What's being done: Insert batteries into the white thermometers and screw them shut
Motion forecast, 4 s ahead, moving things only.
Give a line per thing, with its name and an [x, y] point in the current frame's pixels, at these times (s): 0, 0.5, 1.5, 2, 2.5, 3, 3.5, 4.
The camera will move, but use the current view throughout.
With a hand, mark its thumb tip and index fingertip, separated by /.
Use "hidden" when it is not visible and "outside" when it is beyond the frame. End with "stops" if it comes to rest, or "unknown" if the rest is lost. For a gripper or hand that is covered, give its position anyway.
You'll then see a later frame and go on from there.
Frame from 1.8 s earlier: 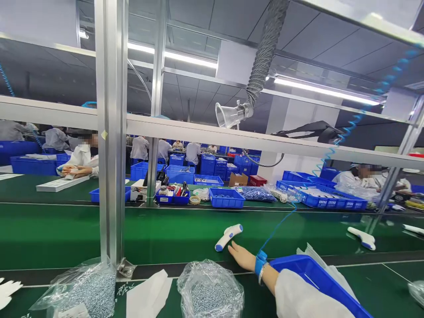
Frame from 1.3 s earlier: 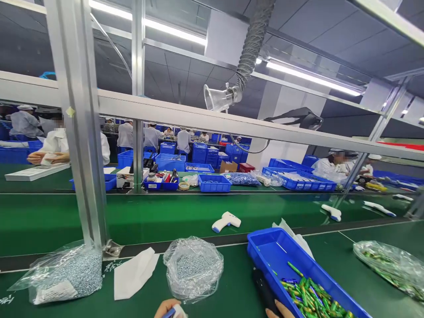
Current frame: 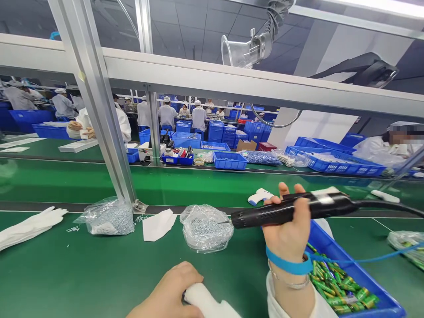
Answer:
white infrared thermometer: [209, 305] [223, 283] stops
black electric screwdriver: [291, 210] [287, 204] [247, 204] [231, 205] [243, 203] [244, 202] [247, 200] [249, 199]
left hand: outside/[207, 285] [204, 287]/[201, 282] [202, 282]/[201, 285] [202, 285]/[202, 285] [202, 285]/[202, 286] [199, 262]/[201, 264] [209, 226]/[208, 224] [207, 227]/[208, 221]
right hand: [300, 201]/[293, 191] [280, 200]/[275, 195] [239, 196]/[240, 195] [222, 198]/[225, 194] [240, 193]/[241, 189] [242, 193]/[243, 189] [245, 191]/[245, 189] [249, 191]/[247, 188]

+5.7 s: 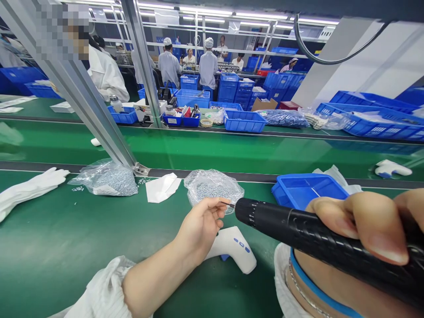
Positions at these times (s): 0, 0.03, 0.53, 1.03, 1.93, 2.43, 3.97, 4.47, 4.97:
white infrared thermometer: [230, 246] [230, 246] [230, 246] [203, 250] [203, 242] [209, 241] [207, 248] [207, 248] [214, 244]
black electric screwdriver: hidden hidden hidden hidden [208, 272] [195, 289] [241, 299] [261, 296] [254, 289]
left hand: [219, 199]/[226, 202] [219, 200]/[226, 202] [220, 199]/[226, 205] [192, 279]/[206, 254] [181, 253]/[208, 249] [196, 275]/[206, 250] [197, 261]/[197, 266] [190, 249]/[197, 254] [194, 257]/[198, 263]

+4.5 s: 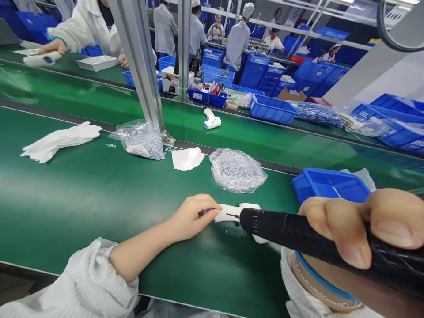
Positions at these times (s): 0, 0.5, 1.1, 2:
white infrared thermometer: [233, 213] [237, 212] [237, 213] [242, 214]
black electric screwdriver: [328, 242] [322, 236] [320, 233] [318, 244]
left hand: [219, 211]/[224, 216] [218, 219]/[221, 225] [218, 219]/[220, 227] [223, 233]/[229, 231]

